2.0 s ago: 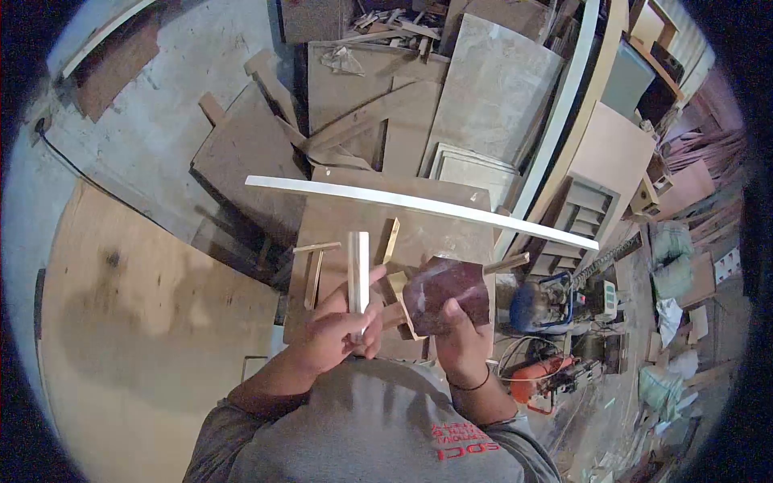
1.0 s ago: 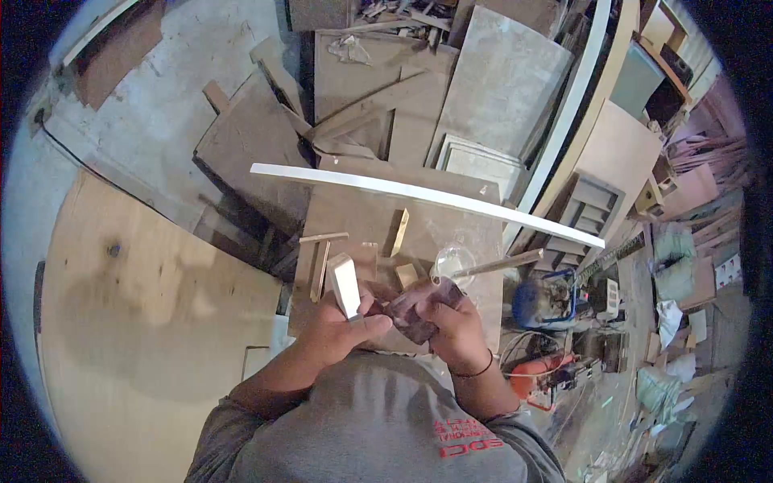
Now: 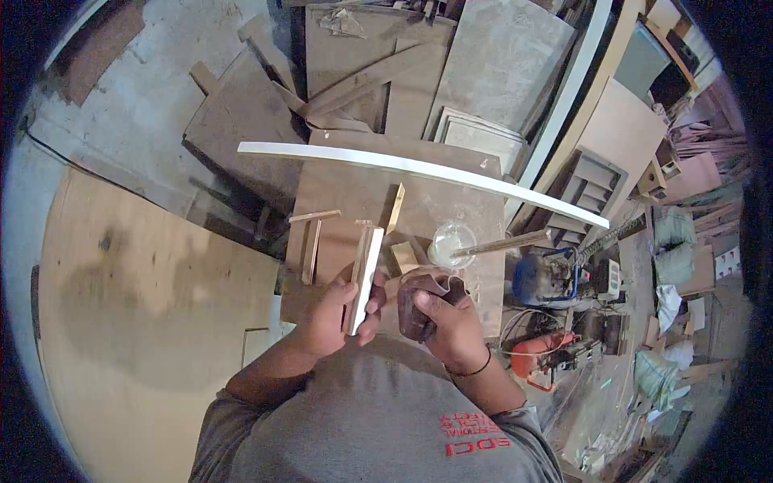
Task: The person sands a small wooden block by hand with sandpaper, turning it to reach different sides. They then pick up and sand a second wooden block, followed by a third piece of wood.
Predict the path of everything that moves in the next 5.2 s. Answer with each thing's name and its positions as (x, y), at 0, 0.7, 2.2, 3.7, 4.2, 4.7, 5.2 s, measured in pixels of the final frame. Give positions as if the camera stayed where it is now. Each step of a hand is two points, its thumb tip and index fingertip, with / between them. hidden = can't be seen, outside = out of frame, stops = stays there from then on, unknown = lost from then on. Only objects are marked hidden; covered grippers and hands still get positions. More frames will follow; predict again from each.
small wooden block with white face: (364, 280) (382, 292) (374, 296) (355, 305) (340, 313) (337, 316) (328, 309)
maroon sandpaper sheet: (423, 304) (406, 315) (391, 316) (391, 294) (373, 315) (361, 319) (348, 336)
left hand: (352, 277)/(380, 281) (366, 307)/(386, 277) (358, 316)/(380, 301) (344, 322)/(363, 293) (329, 324)/(353, 302) (326, 330)/(343, 318) (318, 327)/(331, 326)
right hand: (419, 295)/(412, 283) (398, 310)/(391, 295) (388, 317)/(372, 285) (384, 293)/(375, 261) (365, 309)/(345, 278) (359, 321)/(340, 292) (345, 338)/(325, 320)

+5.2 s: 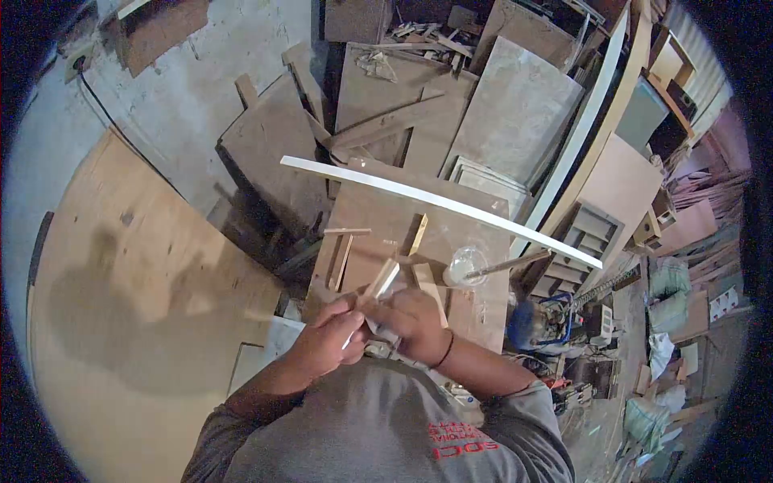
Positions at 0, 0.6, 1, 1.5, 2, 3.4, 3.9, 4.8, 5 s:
small wooden block with white face: (373, 296) (365, 295) (358, 302) (347, 297) (356, 306) (355, 259) (371, 245) (357, 236) (351, 242)
maroon sandpaper sheet: (383, 326) (392, 304) (434, 283) (439, 322) (447, 338) (395, 269) (363, 293) (357, 292) (404, 233)
left hand: (362, 310)/(373, 312) (351, 312)/(371, 287) (335, 308)/(369, 292) (331, 309)/(367, 295) (337, 333)/(369, 307) (334, 263)/(363, 264) (339, 260)/(353, 246) (330, 264)/(356, 241) (328, 271)/(363, 247)
right hand: (378, 330)/(366, 308) (400, 281)/(384, 270) (419, 278)/(419, 250) (418, 314)/(421, 290) (425, 329)/(430, 303) (388, 271)/(379, 237) (368, 297)/(351, 267) (369, 284)/(353, 247) (391, 235)/(392, 209)

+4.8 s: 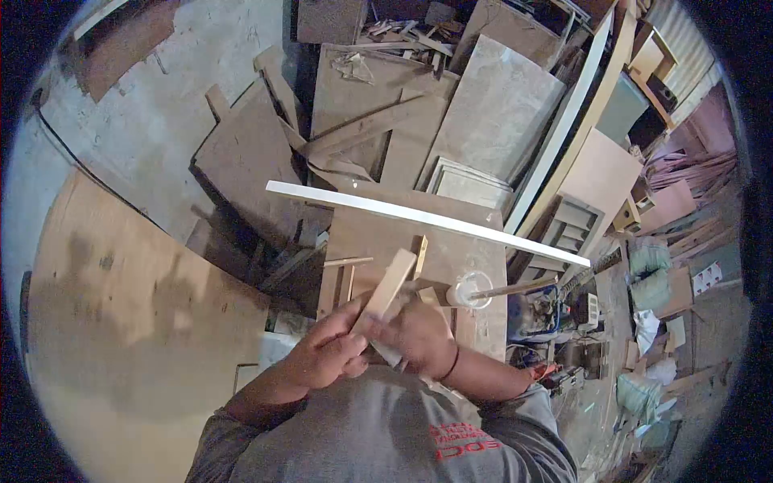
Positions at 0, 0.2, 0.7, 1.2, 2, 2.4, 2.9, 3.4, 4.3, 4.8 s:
small wooden block with white face: (383, 296) (380, 306) (375, 301) (368, 297) (334, 281) (332, 284) (347, 280) (393, 296) (370, 309) (362, 303)
maroon sandpaper sheet: (383, 344) (423, 281) (394, 331) (385, 330) (413, 316) (403, 333) (407, 331) (420, 322) (411, 272) (403, 274)
left hand: (362, 333)/(378, 296) (366, 344)/(389, 305) (356, 336)/(381, 301) (350, 333)/(370, 297) (341, 309)/(344, 309) (390, 326)/(356, 314) (398, 322)/(371, 311) (379, 293)/(400, 290) (359, 300)/(390, 288) (347, 293)/(375, 293)
right hand: (391, 332)/(375, 301) (410, 282)/(409, 256) (390, 326)/(378, 290) (374, 341)/(360, 307) (409, 317)/(392, 297) (408, 332)/(393, 307) (416, 317)/(394, 302) (410, 336)/(400, 324) (388, 314)/(376, 286) (391, 311)/(376, 288)

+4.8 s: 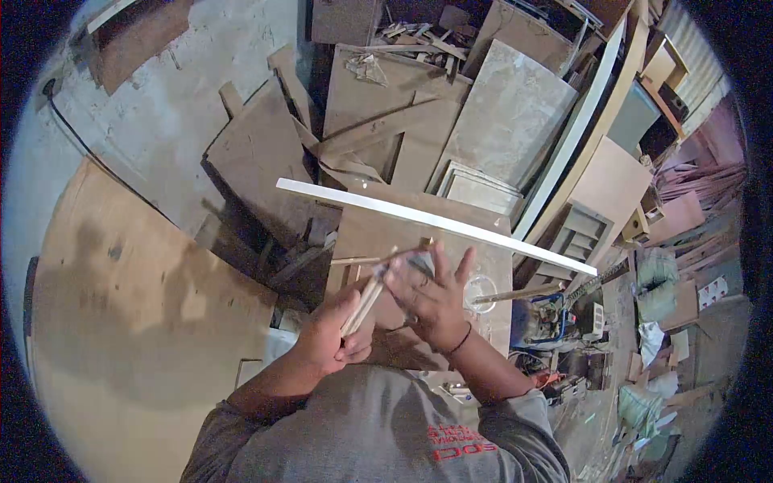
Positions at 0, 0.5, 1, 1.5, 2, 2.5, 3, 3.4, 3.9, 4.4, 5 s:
small wooden block with white face: (366, 302) (377, 290) (378, 302) (380, 303) (379, 298) (378, 302) (370, 306) (371, 307) (368, 305) (368, 321) (367, 298)
maroon sandpaper sheet: (408, 275) (392, 313) (417, 286) (411, 305) (394, 310) (392, 328) (405, 293) (401, 305) (392, 305) (421, 282) (426, 317)
left hand: (351, 291)/(379, 292) (356, 287)/(382, 290) (360, 296)/(386, 298) (364, 305)/(386, 306) (360, 300)/(374, 311) (360, 303)/(381, 309) (361, 317)/(381, 289) (347, 319)/(366, 290) (350, 323)/(365, 291) (345, 322)/(367, 305) (345, 302)/(378, 310)
right hand: (394, 312)/(380, 288) (388, 321)/(372, 294) (407, 293)/(402, 263) (399, 315)/(389, 283) (392, 317)/(380, 284) (391, 319)/(373, 292) (406, 303)/(392, 267) (386, 318)/(382, 274) (375, 334)/(367, 296) (410, 300)/(401, 266) (418, 334)/(412, 314)

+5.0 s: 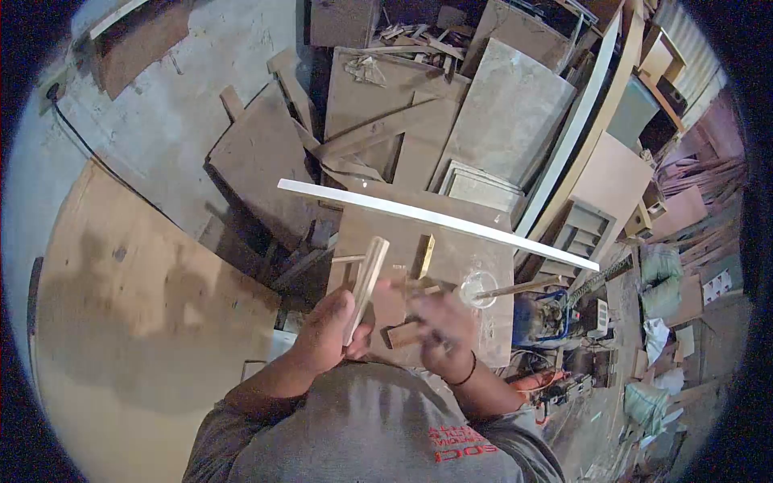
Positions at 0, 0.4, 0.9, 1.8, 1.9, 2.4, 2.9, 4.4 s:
small wooden block with white face: (365, 290) (387, 312) (370, 326) (373, 326) (374, 324) (376, 318) (375, 313) (376, 307)
maroon sandpaper sheet: (423, 308) (391, 332) (392, 331) (387, 338) (384, 342) (388, 340) (388, 338) (398, 316)
left hand: (343, 294)/(376, 303) (359, 311)/(387, 294) (348, 318)/(376, 326) (351, 317)/(377, 329) (350, 320)/(379, 320) (353, 315)/(384, 304) (352, 309)/(385, 300) (357, 305)/(386, 296)
right hand: (415, 325)/(409, 305) (391, 339)/(368, 325) (395, 322)/(374, 295) (389, 334)/(373, 313) (388, 352)/(365, 321) (387, 345)/(366, 321) (383, 346)/(368, 314) (388, 325)/(369, 298)

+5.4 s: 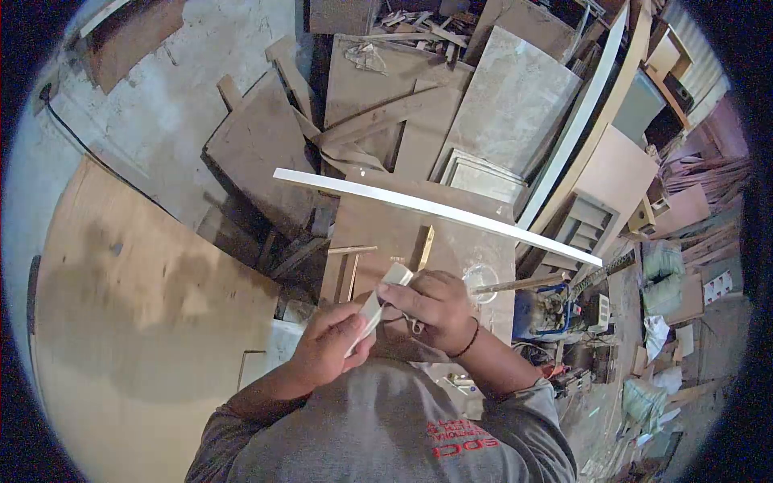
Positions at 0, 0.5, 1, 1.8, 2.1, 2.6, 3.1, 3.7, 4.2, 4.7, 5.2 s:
small wooden block with white face: (376, 307) (376, 311) (375, 310) (385, 309) (389, 308) (392, 305) (388, 316) (382, 302) (398, 314) (397, 324) (386, 335)
maroon sandpaper sheet: (405, 314) (389, 329) (429, 299) (434, 289) (438, 276) (403, 332) (453, 288) (440, 331) (423, 357) (405, 349) (448, 287)
left hand: (359, 319)/(381, 315) (355, 318)/(375, 317) (362, 311)/(386, 309) (367, 313)/(394, 303) (370, 310)/(396, 302) (361, 303)/(384, 306) (367, 321)/(389, 313) (382, 319)/(381, 308) (382, 302)/(398, 296) (378, 318)/(400, 326) (366, 330)/(394, 334)
right hand: (401, 318)/(377, 286) (387, 335)/(370, 307) (408, 308)/(402, 273) (420, 304)/(411, 277) (427, 292)/(422, 255) (401, 334)/(386, 307) (430, 300)/(428, 260) (431, 335)/(423, 308) (418, 355)/(404, 337) (402, 353)/(387, 338) (439, 293)/(435, 263)

